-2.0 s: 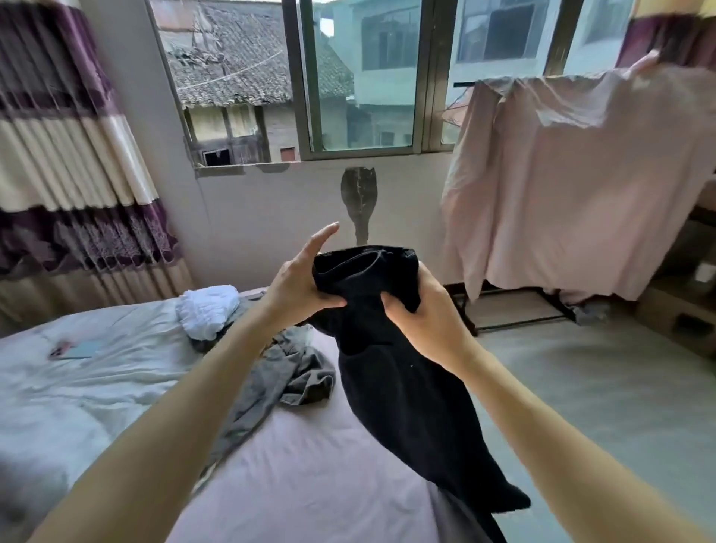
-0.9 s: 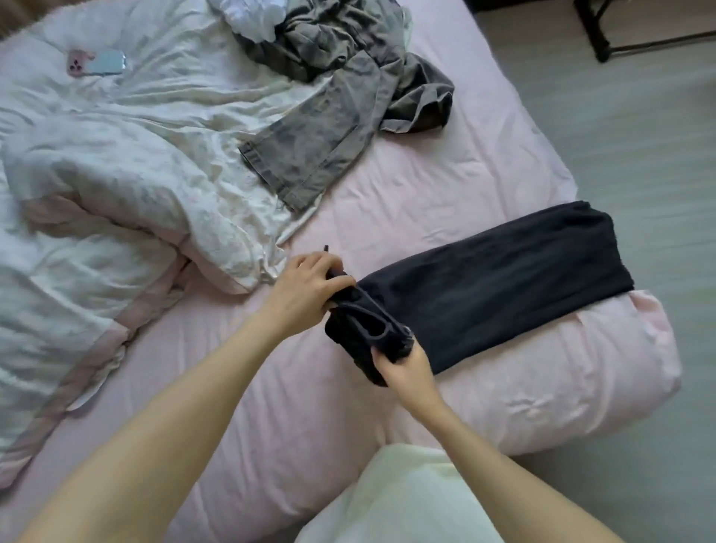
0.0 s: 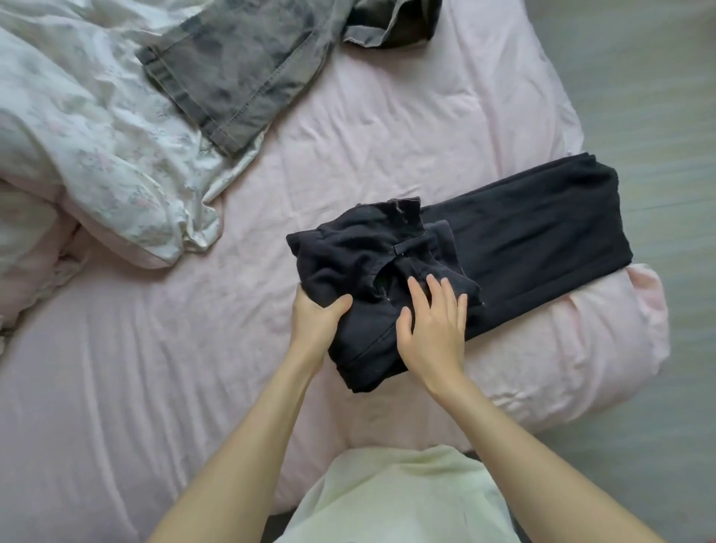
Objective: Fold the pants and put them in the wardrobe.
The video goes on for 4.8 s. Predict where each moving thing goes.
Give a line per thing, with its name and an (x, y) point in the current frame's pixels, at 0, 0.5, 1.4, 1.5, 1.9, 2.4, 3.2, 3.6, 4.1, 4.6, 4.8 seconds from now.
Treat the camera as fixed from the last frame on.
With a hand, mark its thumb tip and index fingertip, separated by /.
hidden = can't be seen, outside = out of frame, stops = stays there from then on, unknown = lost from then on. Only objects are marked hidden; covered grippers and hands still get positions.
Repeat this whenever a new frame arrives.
black pants: (453, 263) (443, 262) (484, 250) (465, 260) (396, 289) (437, 283) (422, 280) (466, 325) outside outside hidden
left hand: (348, 296)/(329, 278) (291, 292)/(259, 280) (400, 273)/(382, 261) (374, 279)/(352, 271) (337, 288)/(311, 286) (455, 252)/(424, 200) (442, 234)/(424, 237) (485, 292)/(478, 285) outside unknown
right hand: (408, 307)/(413, 277) (348, 304)/(338, 297) (450, 271)/(446, 252) (433, 276)/(424, 261) (398, 284)/(371, 290) (543, 309)/(557, 307) (487, 294)/(487, 324) (558, 363)/(542, 358) outside unknown

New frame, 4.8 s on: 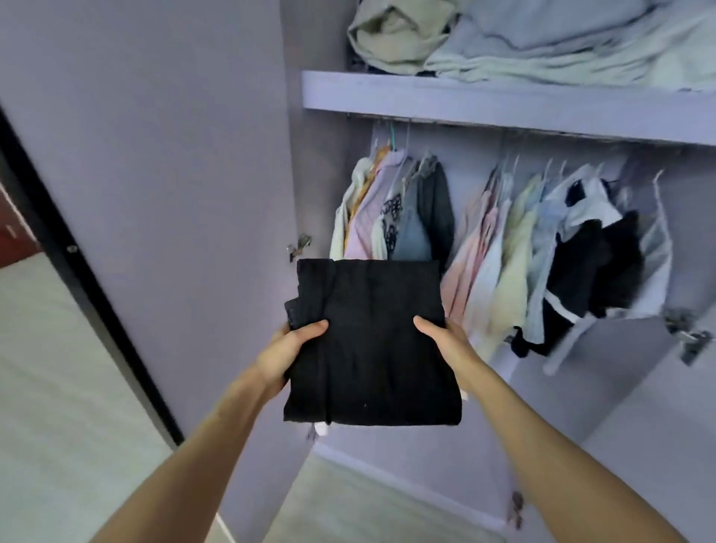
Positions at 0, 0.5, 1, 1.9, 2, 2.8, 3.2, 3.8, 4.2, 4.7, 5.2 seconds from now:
black pants: (371, 343) (472, 146) outside outside outside hidden hidden hidden hidden hidden hidden
left hand: (328, 323)/(322, 316) (426, 87)/(422, 88) outside outside outside (217, 323)/(197, 294) unknown
right hand: (411, 318)/(410, 316) (557, 102)/(564, 98) outside outside outside (271, 271)/(254, 271) outside unknown

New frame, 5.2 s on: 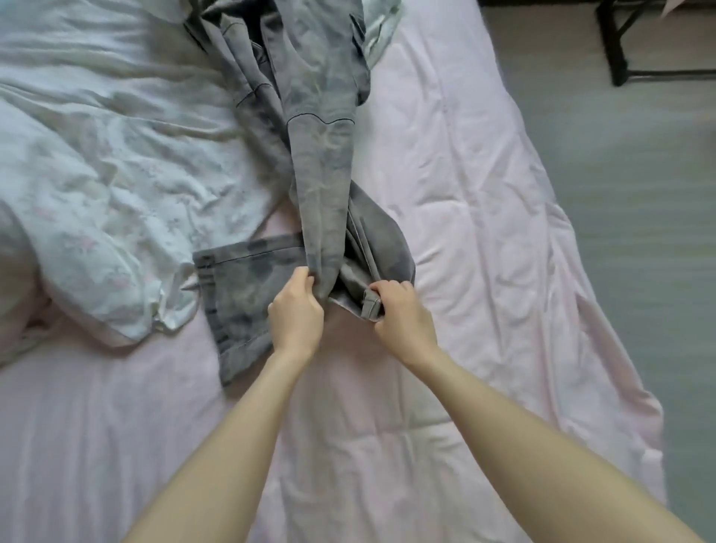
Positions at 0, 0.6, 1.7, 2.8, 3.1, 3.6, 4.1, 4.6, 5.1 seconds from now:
camouflage cargo pants: (313, 179) (328, 315) (435, 324) (396, 253) (398, 255) (448, 221) hidden hidden hidden
white ruffled skirt shorts: outside outside (289, 202) (170, 206) stops
left hand: (303, 278)/(310, 284) (308, 460)/(297, 433) (350, 297)/(330, 261) (302, 191)/(253, 174) (297, 162)/(284, 171) (369, 42)/(377, 68) unknown
right hand: (384, 310)/(369, 288) (400, 474)/(412, 451) (551, 376)/(574, 334) (429, 168)/(459, 143) (419, 144)/(427, 159) (509, 69)/(496, 73) unknown

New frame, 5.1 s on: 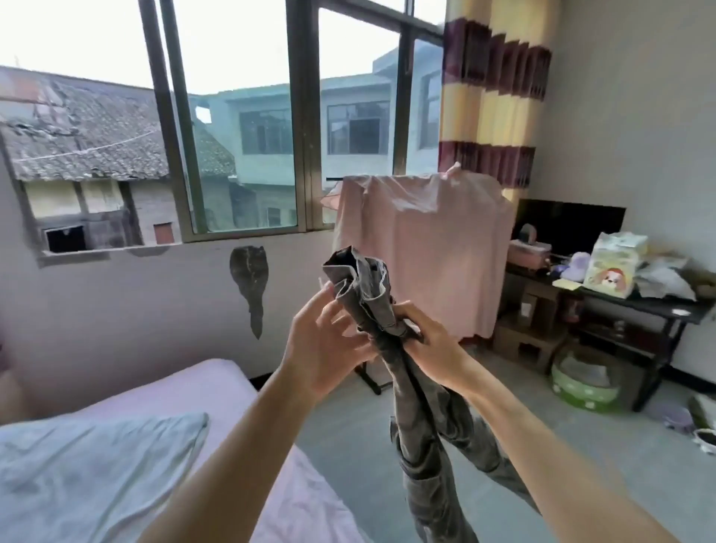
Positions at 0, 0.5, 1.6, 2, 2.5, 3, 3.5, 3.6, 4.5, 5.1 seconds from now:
camouflage cargo pants: (420, 403) outside outside outside outside outside outside outside outside outside
left hand: (344, 291)/(367, 304) outside outside outside outside outside outside outside outside outside
right hand: (410, 344)/(379, 324) outside outside outside outside outside outside outside outside outside

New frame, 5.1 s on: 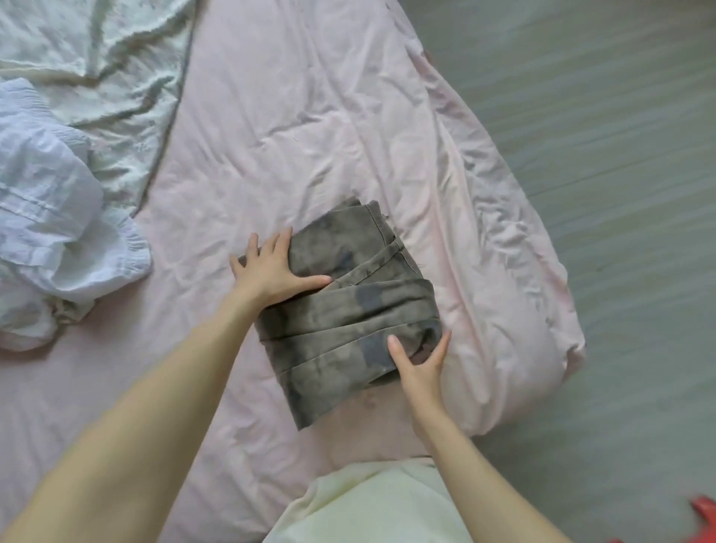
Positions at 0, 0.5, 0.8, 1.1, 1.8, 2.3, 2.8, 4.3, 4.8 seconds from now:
camouflage cargo pants: (345, 311) (334, 319) (390, 395) outside hidden hidden hidden hidden hidden
left hand: (330, 277)/(289, 225) (324, 288)/(314, 286) (354, 381)/(349, 352) outside unknown
right hand: (386, 337)/(437, 320) (352, 353)/(353, 363) (440, 430)/(457, 432) outside unknown

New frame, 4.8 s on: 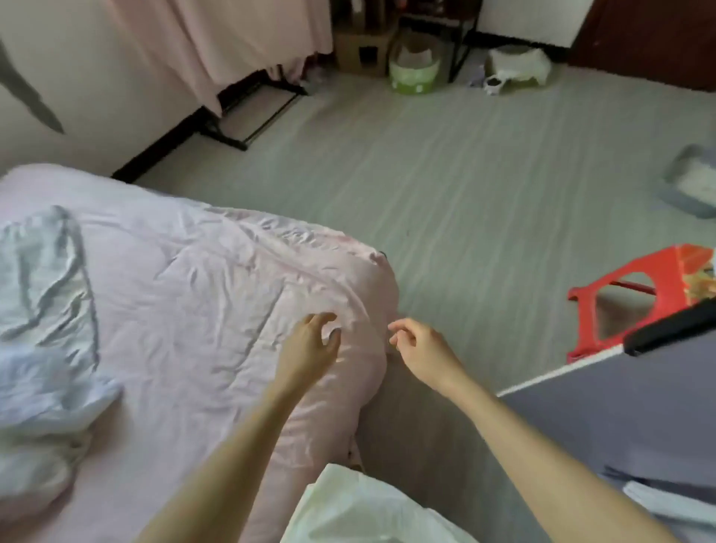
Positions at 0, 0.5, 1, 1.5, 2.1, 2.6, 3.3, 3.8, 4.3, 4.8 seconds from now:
white ruffled skirt shorts: (50, 392) (50, 392) (17, 387) (115, 369) (133, 350) (117, 236) (160, 264) (196, 220) (255, 311) (279, 319)
left hand: (335, 328)/(334, 313) (71, 391)/(44, 388) (45, 401)/(45, 388) (83, 373)/(47, 376) (110, 321)/(100, 326) (89, 244)/(88, 237) (138, 172)/(111, 140) (167, 274)/(177, 259) (233, 322)/(225, 304) (278, 321)/(272, 306)
right hand: (399, 332)/(386, 330) (152, 344)/(146, 345) (120, 357)/(125, 360) (167, 356)/(136, 348) (183, 346)/(176, 335) (162, 220)/(134, 214) (188, 205)/(196, 179) (242, 274)/(233, 255) (272, 326)/(284, 312) (304, 312)/(347, 303)

